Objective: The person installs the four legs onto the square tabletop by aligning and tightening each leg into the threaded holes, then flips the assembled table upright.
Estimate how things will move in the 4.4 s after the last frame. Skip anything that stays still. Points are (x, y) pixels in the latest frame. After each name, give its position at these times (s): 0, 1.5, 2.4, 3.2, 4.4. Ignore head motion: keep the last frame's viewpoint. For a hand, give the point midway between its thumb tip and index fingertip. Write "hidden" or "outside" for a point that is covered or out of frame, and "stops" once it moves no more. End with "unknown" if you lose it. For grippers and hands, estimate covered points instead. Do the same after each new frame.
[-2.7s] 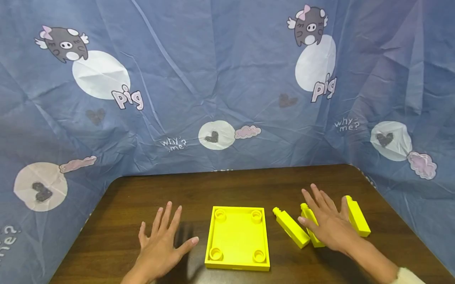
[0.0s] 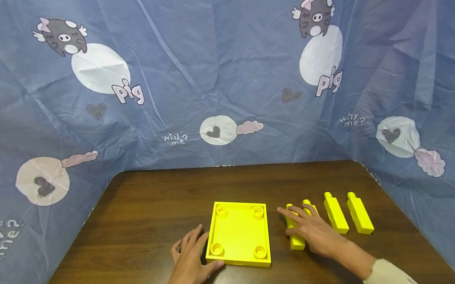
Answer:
yellow table leg: (295, 229) (289, 218) (269, 233) (263, 240) (260, 237)
right hand: (289, 226) (279, 216) (263, 224) (256, 233) (251, 226)

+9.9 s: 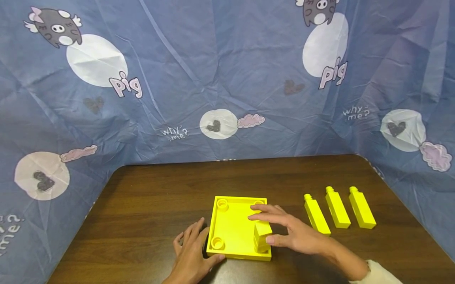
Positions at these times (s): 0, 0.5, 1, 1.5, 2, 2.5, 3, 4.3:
yellow table leg: (262, 235) (263, 235) (265, 235) (264, 235) (264, 235) (264, 236) (265, 236) (249, 241)
left hand: (216, 237) (217, 237) (218, 236) (218, 236) (218, 236) (219, 235) (220, 231) (217, 222)
right hand: (253, 223) (254, 226) (254, 224) (255, 227) (255, 228) (262, 217) (284, 204) (313, 217)

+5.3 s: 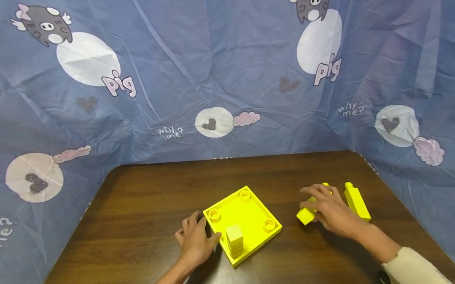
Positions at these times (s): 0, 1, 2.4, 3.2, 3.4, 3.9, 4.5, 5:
yellow square tabletop: (242, 225) (248, 224) (250, 220) stops
yellow table leg: (235, 241) (229, 237) (228, 229) stops
yellow table leg: (310, 211) (297, 202) (278, 225) stops
left hand: (214, 222) (219, 228) (223, 229) stops
right hand: (300, 210) (290, 197) (272, 218) (268, 215) (268, 211) (267, 218) (268, 212) (271, 217)

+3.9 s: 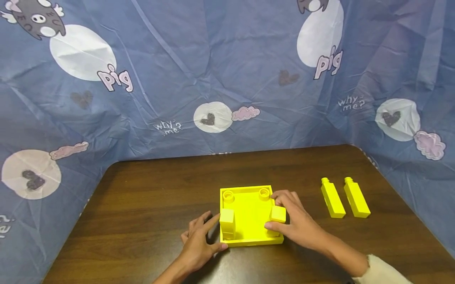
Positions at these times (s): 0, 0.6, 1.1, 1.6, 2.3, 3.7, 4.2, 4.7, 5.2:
right hand: (267, 213) (267, 207) (270, 212) (268, 208) (267, 209) (268, 214) (267, 214) (275, 199) (300, 191)

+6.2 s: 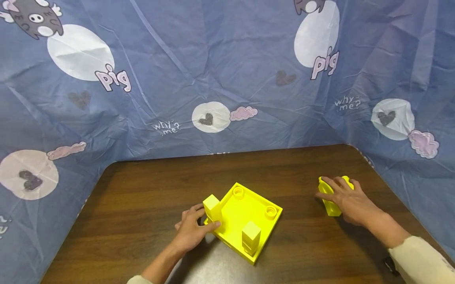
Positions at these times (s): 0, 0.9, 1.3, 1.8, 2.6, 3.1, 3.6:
yellow table leg: (213, 210) (213, 207) (213, 206) (214, 201) (219, 191) (221, 190) (224, 186)
yellow table leg: (251, 237) (249, 236) (247, 236) (245, 232) (226, 230) (224, 229) (226, 224)
yellow table leg: (330, 198) (329, 201) (323, 198) (310, 191) (294, 194) (286, 200) (279, 207)
right hand: (323, 198) (322, 203) (312, 197) (300, 189) (288, 186) (282, 193) (276, 198)

